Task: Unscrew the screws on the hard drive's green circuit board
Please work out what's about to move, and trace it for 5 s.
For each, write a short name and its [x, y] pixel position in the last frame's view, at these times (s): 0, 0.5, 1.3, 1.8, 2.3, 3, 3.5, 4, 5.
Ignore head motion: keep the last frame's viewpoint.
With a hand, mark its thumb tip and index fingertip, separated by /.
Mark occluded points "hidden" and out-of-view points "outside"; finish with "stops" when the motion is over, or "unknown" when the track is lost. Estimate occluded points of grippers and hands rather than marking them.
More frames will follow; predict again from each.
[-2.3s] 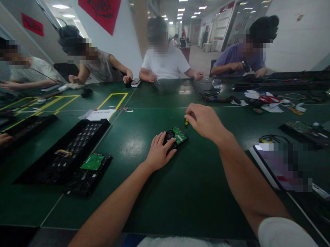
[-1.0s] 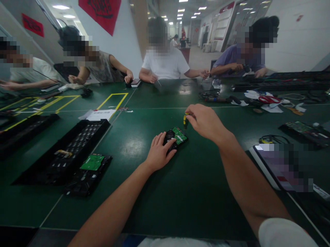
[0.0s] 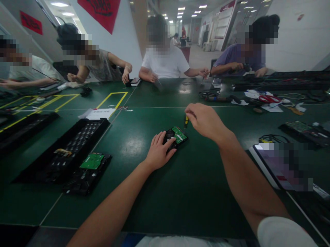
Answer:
right hand: [189, 114]/[186, 115] [188, 114]/[188, 116] [188, 115]/[188, 116] [188, 115]/[188, 115] [189, 115]/[187, 115] [188, 116]/[188, 115] [185, 117]/[189, 116] [187, 117]/[191, 117] [188, 124]/[188, 125]

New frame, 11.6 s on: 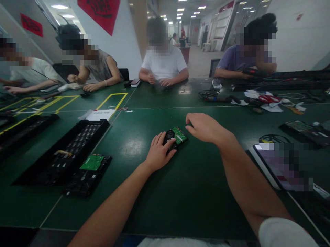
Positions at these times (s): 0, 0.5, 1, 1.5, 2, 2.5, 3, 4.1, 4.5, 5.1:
yellow and black screwdriver: [190, 124] [189, 126] [189, 126] [188, 126] [190, 124] [189, 126] [189, 123] [189, 125] [189, 124] [199, 110]
right hand: [189, 126]/[188, 124] [190, 127]/[188, 126] [190, 128]/[185, 126] [189, 127]/[185, 125] [188, 126]/[187, 123] [189, 128]/[184, 124] [189, 125]/[186, 123] [187, 127]/[184, 123] [186, 127]/[184, 121] [193, 114]/[195, 110]

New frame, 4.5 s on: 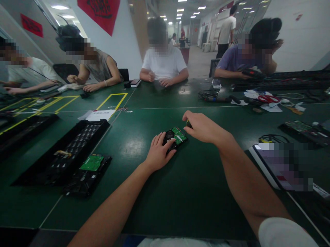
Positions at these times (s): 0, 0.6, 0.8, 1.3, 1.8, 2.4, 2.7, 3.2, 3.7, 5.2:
yellow and black screwdriver: [188, 124] [199, 110] [206, 114] [211, 138] hidden hidden hidden hidden [208, 138] [208, 133]
left hand: [174, 150]/[175, 139] [174, 150]/[175, 139] [174, 150]/[175, 139] [174, 150]/[172, 138] [174, 150]/[174, 138] [174, 149]/[181, 132] [188, 152]/[185, 134] [195, 162]/[195, 149] [191, 154]/[187, 140] unknown
right hand: [186, 127]/[183, 121] [193, 115]/[194, 111] [200, 117]/[200, 115] [210, 138]/[210, 132] [210, 136]/[209, 136] [210, 135]/[210, 136] [210, 135]/[210, 136] [209, 135]/[209, 136] [204, 135]/[203, 136] [206, 133]/[202, 123]

